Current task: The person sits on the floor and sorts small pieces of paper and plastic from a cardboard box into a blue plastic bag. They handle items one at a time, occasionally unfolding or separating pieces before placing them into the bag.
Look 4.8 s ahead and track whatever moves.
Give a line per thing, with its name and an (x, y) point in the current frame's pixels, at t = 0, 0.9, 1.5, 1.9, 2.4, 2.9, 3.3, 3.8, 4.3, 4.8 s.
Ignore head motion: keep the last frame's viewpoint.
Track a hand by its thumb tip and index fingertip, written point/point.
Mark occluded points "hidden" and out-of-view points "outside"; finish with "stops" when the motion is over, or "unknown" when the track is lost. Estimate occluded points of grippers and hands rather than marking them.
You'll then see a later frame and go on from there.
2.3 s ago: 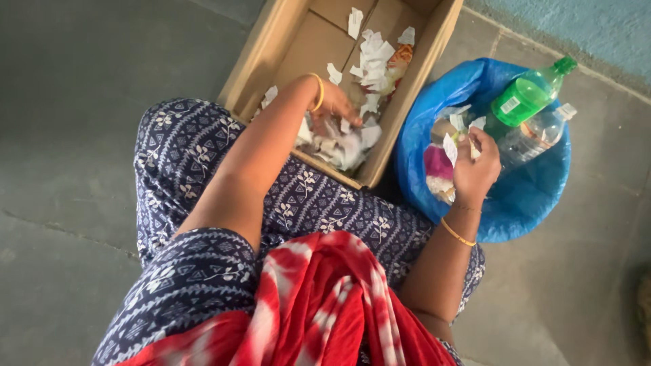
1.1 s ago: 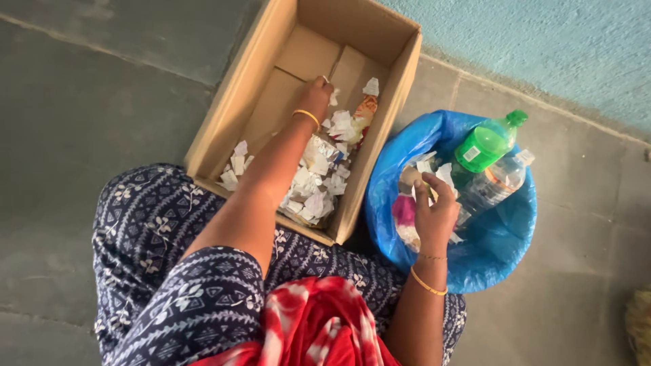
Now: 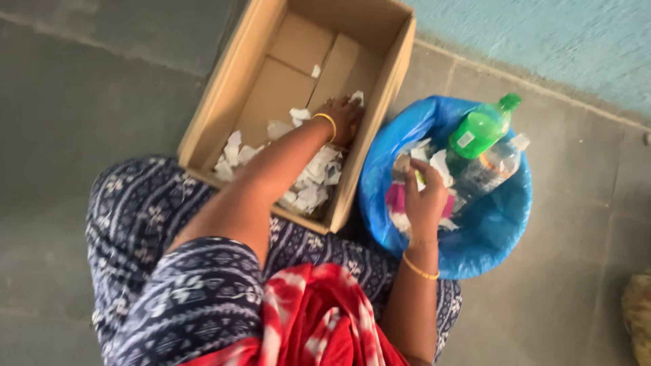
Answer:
white paper scrap: hidden hidden (340, 154) (357, 162) (438, 146) hidden hidden hidden hidden hidden
small yellowish scrap: hidden hidden hidden hidden (348, 151) (352, 152) (362, 152) hidden hidden hidden
white paper scrap: hidden hidden (328, 164) (340, 173) (342, 165) (346, 165) (346, 168) (348, 158) (358, 159) hidden
left hand: (356, 129)/(363, 110) (321, 167)/(323, 153) (331, 155)/(332, 146) (344, 165)/(350, 150) (344, 155)/(349, 138) (348, 155)/(354, 135) (347, 156)/(355, 131) (345, 146)/(346, 126) (343, 145)/(346, 127) (324, 83)/(318, 62)
right hand: (409, 169)/(414, 162) (470, 167)/(510, 167) (387, 170)/(392, 161) (365, 177)/(364, 166) (452, 162)/(434, 155) (380, 183)/(355, 167) (399, 183)/(375, 155) (448, 168)/(431, 164) (377, 180)/(371, 168) (453, 167)/(441, 164)

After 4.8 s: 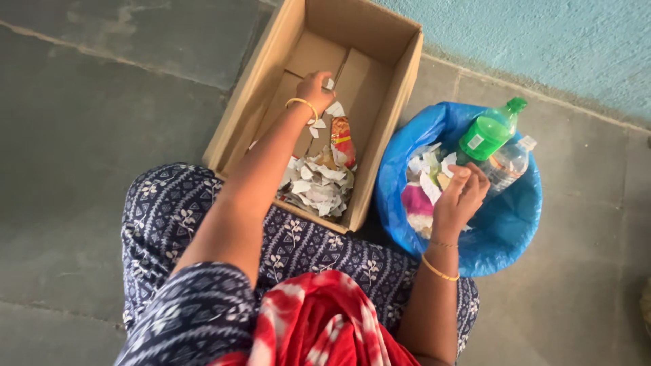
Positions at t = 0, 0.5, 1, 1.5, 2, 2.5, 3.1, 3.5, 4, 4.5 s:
tiny white paper scrap: (330, 84) (330, 84) (330, 79) (325, 85) hidden hidden hidden hidden hidden (363, 164)
triangular white paper scrap: (336, 110) (336, 110) (336, 110) (336, 110) (336, 110) (337, 128) (339, 149) (340, 163) (359, 173) hidden
left hand: (335, 93)/(329, 73) (342, 103)/(335, 82) (343, 102)/(330, 84) (316, 86)/(325, 73) (321, 91)/(323, 86) (331, 112)/(339, 104) (314, 130)/(318, 115) (334, 164)/(335, 160) (354, 172)/(352, 170) (362, 164)/(362, 164)
right hand: (465, 172)/(452, 169) (488, 181)/(466, 178) (486, 180)/(464, 180) (486, 182)/(464, 179) (483, 180)/(463, 178) (484, 180)/(463, 177) (475, 171)/(455, 171) (475, 169)/(453, 167) (373, 182)/(368, 175) (489, 172)/(453, 164)

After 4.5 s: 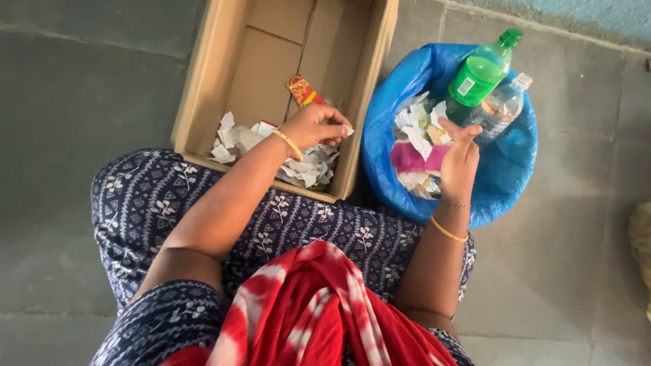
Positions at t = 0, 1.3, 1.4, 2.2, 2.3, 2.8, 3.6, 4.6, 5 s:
crumpled white paper scrap: hidden (346, 131) (348, 131) (425, 118) hidden hidden hidden hidden hidden
square white paper piece: hidden hidden hidden hidden hidden hidden (315, 108) (345, 112) (349, 125)
left hand: (348, 131)/(348, 131) (350, 132)/(351, 131) (351, 133)/(352, 130) (337, 118)/(346, 91) (345, 123)/(355, 94) (346, 126)/(359, 89) (324, 138)/(325, 137) (341, 114)/(337, 91) (346, 125)/(351, 92)
right hand: (477, 125)/(441, 122) (386, 142)/(368, 134) (384, 144)/(362, 134) (452, 117)/(429, 112) (421, 128)/(403, 118) (361, 151)/(351, 131) (495, 120)/(452, 118) (356, 142)/(357, 125) (352, 142)/(356, 124)

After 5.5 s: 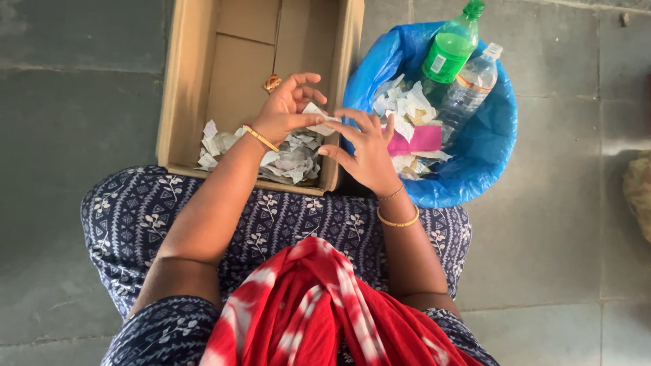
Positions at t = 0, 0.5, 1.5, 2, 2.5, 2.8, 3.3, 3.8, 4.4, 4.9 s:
square white paper piece: (320, 119) (421, 100) hidden hidden hidden hidden hidden hidden hidden hidden
clear plastic piece: hidden hidden hidden (324, 95) (425, 123) (450, 124) (440, 135) hidden hidden hidden
pale yellow film scrap: hidden hidden hidden hidden hidden hidden hidden hidden (306, 88) (332, 119)
left hand: (320, 120)/(318, 79) (301, 94)/(290, 70) (320, 160)/(320, 131) (311, 87)/(310, 88) (307, 82)/(309, 85) (302, 79)/(301, 82) (303, 82)/(304, 83) (317, 129)/(309, 107) (309, 85)/(303, 74) (333, 123)/(344, 96)
right hand: (320, 151)/(326, 125) (437, 118)/(436, 106) (431, 125)/(432, 113) (403, 123)/(410, 107) (413, 117)/(411, 117) (473, 114)/(463, 129) (447, 132)/(444, 124) (427, 131)/(427, 126) (417, 121)/(418, 114) (333, 150)/(340, 116)

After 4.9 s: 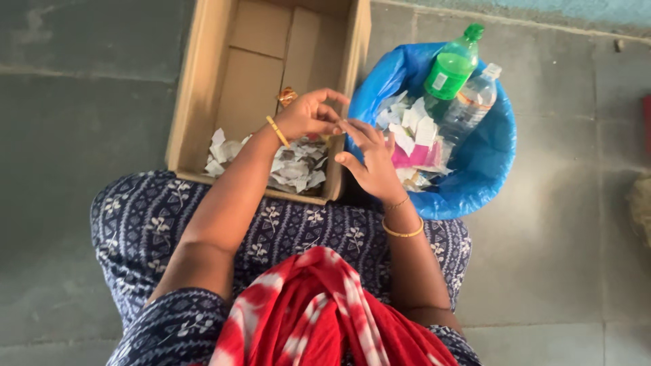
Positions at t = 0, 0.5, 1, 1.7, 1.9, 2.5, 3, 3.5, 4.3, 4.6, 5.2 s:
red and orange snack wrapper: (288, 97) (288, 97) (288, 97) (293, 118) (272, 144) (323, 130) (403, 150) (377, 156) stops
pale yellow film scrap: (334, 126) (409, 124) (409, 124) (409, 124) (409, 124) (409, 124) (409, 124) (409, 124) (409, 124) hidden hidden
small translucent scrap: hidden hidden hidden hidden hidden hidden hidden (324, 101) (341, 135) (337, 127) hidden
left hand: (335, 130)/(345, 104) (308, 88)/(301, 80) (298, 103)/(288, 106) (302, 97)/(307, 80) (304, 119)/(316, 101) (319, 92)/(329, 82) (311, 139)/(322, 129) (313, 101)/(315, 96) (335, 136)/(322, 123) (328, 124)/(314, 115) (315, 127)/(315, 105)
right hand: (334, 156)/(341, 124) (474, 124)/(460, 115) (478, 127)/(479, 113) (343, 155)/(352, 129) (325, 173)/(331, 144) (381, 134)/(366, 128) (455, 119)/(433, 121) (376, 129)/(384, 116) (362, 130)/(358, 132) (380, 128)/(375, 127) (409, 124)/(417, 115)

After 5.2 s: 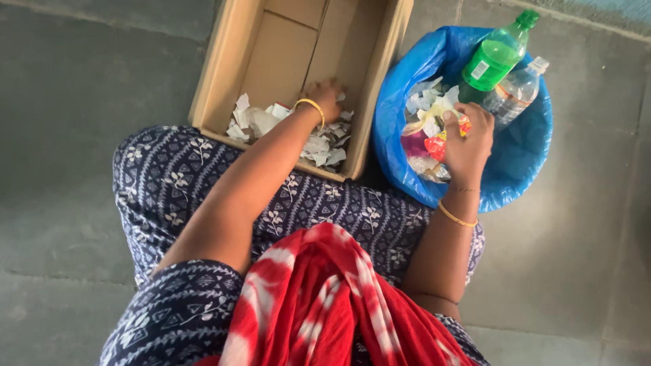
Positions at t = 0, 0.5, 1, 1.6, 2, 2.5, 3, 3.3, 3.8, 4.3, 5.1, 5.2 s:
white paper strip: hidden hidden hidden hidden hidden (346, 128) (396, 113) (393, 112) hidden hidden hidden hidden
printed white paper scrap: hidden hidden hidden hidden hidden hidden hidden hidden (372, 102) (420, 98) hidden hidden
brown and white scrap: hidden hidden hidden hidden hidden hidden (343, 122) (340, 120) (336, 118) (337, 119) (346, 110) (352, 107)
left hand: (344, 108)/(347, 86) (338, 111)/(338, 103) (363, 95)/(364, 83) (338, 101)/(345, 92) (338, 132)/(347, 126) (350, 125)/(352, 109) (353, 111)/(350, 96) (359, 108)/(363, 105) (360, 109)/(360, 109) (361, 105)/(364, 111) (362, 95)/(373, 86) (357, 101)/(374, 75)
right hand: (447, 117)/(457, 109) (431, 119)/(438, 110) (383, 125)/(381, 109) (441, 120)/(447, 104) (431, 123)/(436, 113) (368, 136)/(368, 127) (420, 115)/(412, 111) (423, 114)/(409, 110) (413, 116)/(401, 105) (449, 112)/(432, 101) (437, 115)/(434, 102) (439, 116)/(443, 99)

